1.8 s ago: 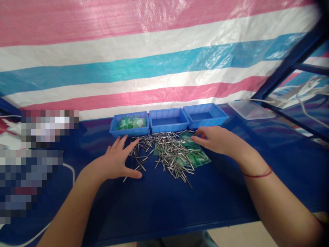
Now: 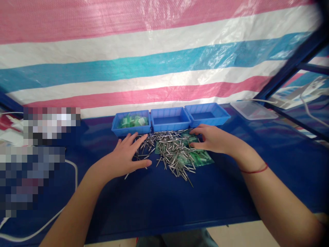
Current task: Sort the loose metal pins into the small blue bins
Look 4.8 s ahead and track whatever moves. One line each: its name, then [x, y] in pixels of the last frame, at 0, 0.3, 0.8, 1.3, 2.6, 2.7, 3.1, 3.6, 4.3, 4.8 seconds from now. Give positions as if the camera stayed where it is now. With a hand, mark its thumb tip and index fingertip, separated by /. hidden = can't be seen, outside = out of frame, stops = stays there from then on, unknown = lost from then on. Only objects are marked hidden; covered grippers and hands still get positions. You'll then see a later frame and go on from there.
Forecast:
small green plastic parts bag: [189, 140] [190, 141] [184, 132] [164, 145] [141, 120] [139, 121] [139, 121] [139, 121] [139, 121] hidden
small green plastic parts bag: [201, 158] [201, 158] [201, 158] [201, 158] [201, 158] [201, 158] [206, 158] [187, 137] [173, 135] [153, 129]
left hand: [152, 162]/[147, 136] [152, 154]/[148, 134] [162, 145]/[160, 131] [161, 144]/[164, 144] [139, 122]/[139, 119] [141, 124]/[141, 121] [148, 129]/[146, 122] [174, 148]/[172, 136] [158, 136]/[161, 126] [154, 128]/[152, 126]
right hand: [191, 145]/[190, 135] [195, 144]/[192, 139] [194, 128]/[193, 131] [178, 131]/[176, 149] [199, 146]/[204, 147] [202, 154]/[204, 150] [203, 161]/[205, 152] [187, 139]/[186, 134] [178, 137]/[184, 142] [178, 145]/[171, 136]

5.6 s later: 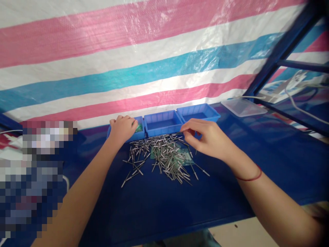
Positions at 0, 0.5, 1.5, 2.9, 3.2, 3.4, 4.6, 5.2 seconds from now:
small green plastic parts bag: [138, 128] [128, 128] [128, 128] hidden hidden hidden hidden hidden
small green plastic parts bag: [185, 157] [183, 151] [157, 148] [133, 125] [133, 125] [131, 128] stops
small green plastic parts bag: hidden hidden hidden [170, 152] [170, 152] [170, 152] [175, 141] [150, 149]
left hand: [137, 121]/[136, 125] [183, 177]/[183, 157] [153, 139]/[167, 147] [132, 122]/[130, 118] [125, 124]/[126, 121] [130, 127]/[132, 125] [177, 181]/[176, 159] [155, 146]/[156, 138]
right hand: [186, 136]/[183, 138] [183, 159]/[184, 153] [170, 153]/[169, 158] [175, 138]/[170, 123] [175, 137]/[171, 122] [176, 141]/[172, 140] [184, 135]/[185, 140] [164, 156]/[161, 154]

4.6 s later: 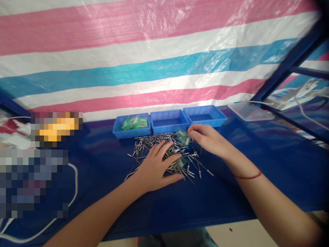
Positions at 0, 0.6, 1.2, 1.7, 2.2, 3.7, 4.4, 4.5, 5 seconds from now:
small green plastic parts bag: [182, 138] [158, 144] [165, 144] [158, 136] [132, 123] stops
small green plastic parts bag: [179, 163] [179, 163] [179, 163] [179, 163] [179, 163] [183, 149] [158, 141] [162, 145] [168, 140]
left hand: [182, 178]/[181, 156] [162, 142]/[162, 134] [168, 159]/[174, 151] [151, 133]/[149, 128] [126, 126]/[125, 122] [181, 174]/[175, 147] [161, 143]/[162, 141] [163, 147]/[166, 143] [156, 139]/[161, 134]
right hand: [190, 133]/[191, 139] [171, 151]/[168, 149] [172, 140]/[171, 147] [176, 148]/[167, 141] [180, 141]/[174, 129] [188, 142]/[191, 147] [174, 142]/[176, 148] [176, 135]/[175, 152] [179, 142]/[175, 141]

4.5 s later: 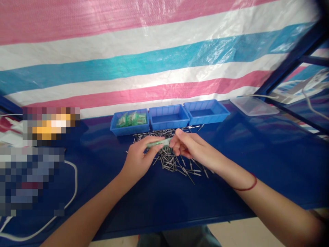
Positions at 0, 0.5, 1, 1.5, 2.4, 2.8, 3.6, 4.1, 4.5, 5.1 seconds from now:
small green plastic parts bag: [159, 143] [166, 138] [124, 118] [125, 120] [125, 120] [125, 120] [125, 120] [125, 120] hidden hidden
small green plastic parts bag: [161, 146] [161, 146] [161, 146] [161, 146] [161, 144] [167, 140] [163, 135] [167, 138] [134, 118] [130, 117]
pile of loose metal pins: [168, 157] [168, 157] [168, 157] [168, 157] [168, 157] [168, 157] [168, 157] [168, 157] [168, 157] [169, 147]
left hand: [161, 145]/[164, 141] [154, 137]/[160, 131] [119, 118]/[119, 112] [136, 126]/[135, 119] [156, 145]/[152, 147] [153, 136]/[154, 139] [154, 139]/[158, 135] [156, 137]/[155, 129] [129, 112]/[130, 111] [144, 161]/[138, 140]
right hand: [174, 133]/[174, 149] [178, 139]/[174, 139] [172, 145]/[168, 130] [167, 151]/[163, 145] [168, 150]/[166, 149] [165, 146]/[162, 141] [178, 126]/[168, 131] [170, 137]/[173, 130] [176, 130]/[177, 123] [197, 148]/[199, 128]

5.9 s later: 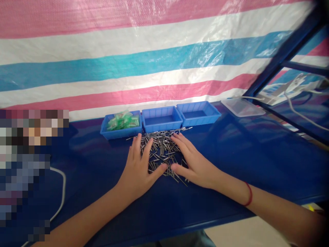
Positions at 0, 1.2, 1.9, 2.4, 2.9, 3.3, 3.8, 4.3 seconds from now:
pile of loose metal pins: [162, 150] [154, 151] [156, 155] stops
thin metal pin: hidden hidden [159, 139] [154, 145] [156, 144] [163, 116] [169, 120] [169, 120]
left hand: [162, 166]/[152, 140] [163, 177]/[152, 146] [153, 142]/[152, 133] [153, 146]/[153, 145] [155, 149]/[158, 148] [148, 146]/[152, 143] [152, 148]/[154, 145] [151, 148]/[149, 148]
right hand: [172, 170]/[172, 140] [163, 158]/[160, 155] [162, 143]/[160, 143] [156, 147]/[155, 145] [158, 148]/[160, 148] [165, 118]/[164, 115] [168, 135]/[166, 124] [163, 142]/[160, 141]

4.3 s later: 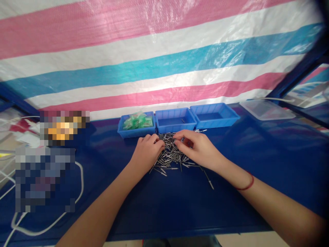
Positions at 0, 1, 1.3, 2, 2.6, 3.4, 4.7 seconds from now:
thin metal pin: hidden [170, 142] [170, 144] [178, 126] [176, 119] stops
thin metal pin: hidden hidden hidden hidden hidden [169, 145] [179, 126]
left hand: [164, 147]/[162, 148] [168, 147]/[168, 146] [168, 147]/[166, 149] [162, 155]/[163, 155] [161, 154]/[161, 157] [171, 150]/[173, 148] [158, 153]/[158, 157]
right hand: [177, 142]/[173, 141] [174, 145]/[169, 144] [171, 148]/[167, 150] [181, 127]/[179, 131] [175, 141]/[172, 146] [171, 147]/[169, 147] [182, 127]/[181, 134]

